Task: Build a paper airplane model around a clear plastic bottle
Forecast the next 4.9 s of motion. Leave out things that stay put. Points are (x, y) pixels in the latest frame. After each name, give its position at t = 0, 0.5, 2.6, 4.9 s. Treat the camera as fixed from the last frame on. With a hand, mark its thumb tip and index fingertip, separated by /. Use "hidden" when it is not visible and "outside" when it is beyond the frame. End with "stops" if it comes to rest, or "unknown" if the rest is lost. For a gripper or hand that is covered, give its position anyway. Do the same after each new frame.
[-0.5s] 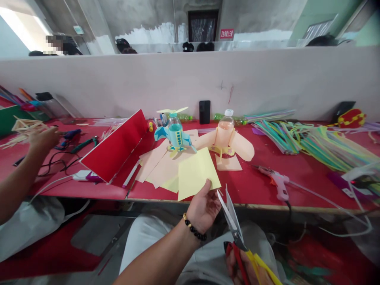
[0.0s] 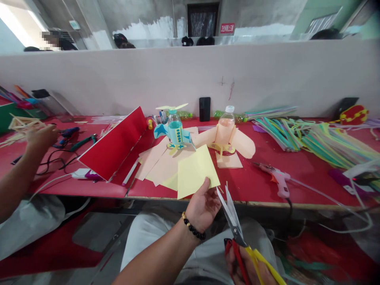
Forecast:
scissors with red and yellow handles: hidden (238, 232) (235, 221) (236, 207)
yellow paper sheet: (197, 172) (200, 176) (205, 186) (203, 190)
left hand: (208, 178)/(215, 184) (213, 184)/(218, 190) (221, 198)/(233, 212) (218, 208)/(223, 212)

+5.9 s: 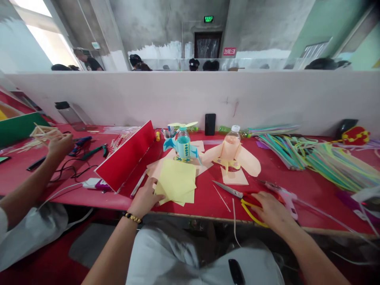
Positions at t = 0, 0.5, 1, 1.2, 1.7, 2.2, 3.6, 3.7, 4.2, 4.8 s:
scissors with red and yellow handles: (245, 198) (260, 210) stops
small yellow paper strip: (189, 199) (181, 191) (183, 196) (200, 198) (211, 202) (217, 222) (214, 220) (213, 220) (216, 209) (213, 210)
left hand: (164, 195)/(160, 184) (161, 199)/(159, 183) (181, 200)/(176, 203) (198, 210)/(194, 213) (210, 198)/(204, 199) (208, 202)/(208, 202) (214, 197)/(211, 204) (213, 196)/(210, 205) (219, 207)/(213, 210) (211, 200)/(206, 205)
right hand: (256, 203)/(251, 195) (188, 195)/(186, 177) (193, 186)/(192, 184) (205, 195)/(211, 184) (216, 202)/(221, 180) (222, 204)/(222, 206) (215, 199)/(215, 203) (215, 199)/(216, 204) (222, 194)/(223, 199) (221, 203)/(224, 207)

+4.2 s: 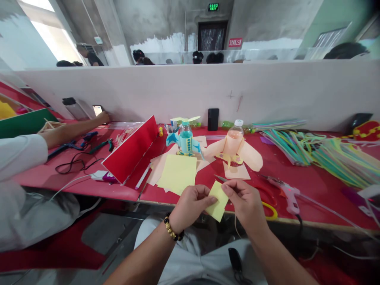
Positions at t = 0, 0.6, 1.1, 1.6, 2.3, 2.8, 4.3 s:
scissors with red and yellow handles: (264, 203) (264, 203) (264, 203) (264, 203) (264, 203) (264, 203) (251, 194)
small yellow paper strip: (217, 200) (214, 201) (215, 191) (217, 196) (218, 196) (222, 200) (217, 176)
left hand: (219, 198)/(213, 201) (211, 192)/(207, 196) (211, 189)/(205, 192) (208, 191)/(206, 191) (204, 194)/(206, 194) (223, 197)/(219, 205) (221, 183)/(215, 187)
right hand: (223, 186)/(223, 191) (222, 195)/(225, 198) (225, 191)/(226, 188) (231, 195)/(231, 192) (233, 198)/(231, 197) (232, 202)/(226, 207) (260, 202)/(254, 192)

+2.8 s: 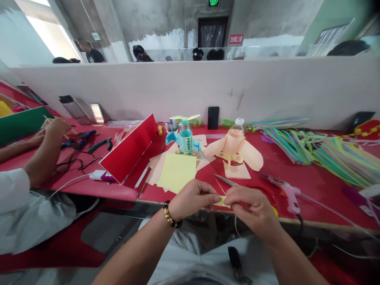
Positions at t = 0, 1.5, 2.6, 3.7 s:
scissors with red and yellow handles: (260, 191) (251, 194) (246, 239) (243, 236)
small yellow paper strip: (222, 201) (216, 176) (217, 184) (217, 183)
left hand: (223, 198)/(219, 205) (221, 183)/(215, 187) (228, 190)/(221, 195) (230, 189)/(223, 193)
right hand: (232, 203)/(226, 208) (260, 201)/(254, 191) (254, 263)/(235, 237) (245, 254)/(227, 236)

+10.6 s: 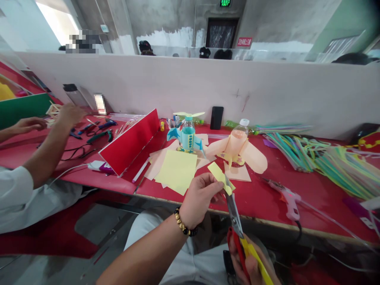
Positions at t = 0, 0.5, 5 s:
scissors with red and yellow handles: (239, 234) (240, 234) (252, 228)
small yellow paper strip: (221, 177) (222, 181) (213, 186)
left hand: (225, 182)/(220, 189) (225, 180)/(221, 187) (214, 193)/(203, 187)
right hand: (253, 262)/(231, 254) (250, 260)/(230, 250) (245, 248)/(254, 246)

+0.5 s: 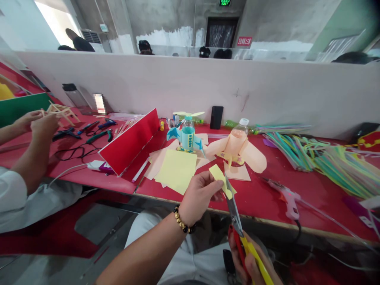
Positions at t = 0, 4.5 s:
scissors with red and yellow handles: (239, 234) (252, 227)
small yellow paper strip: (221, 180) (212, 185)
left hand: (224, 180)/(220, 187) (213, 192)/(202, 187)
right hand: (250, 259)/(230, 249) (245, 247)/(254, 245)

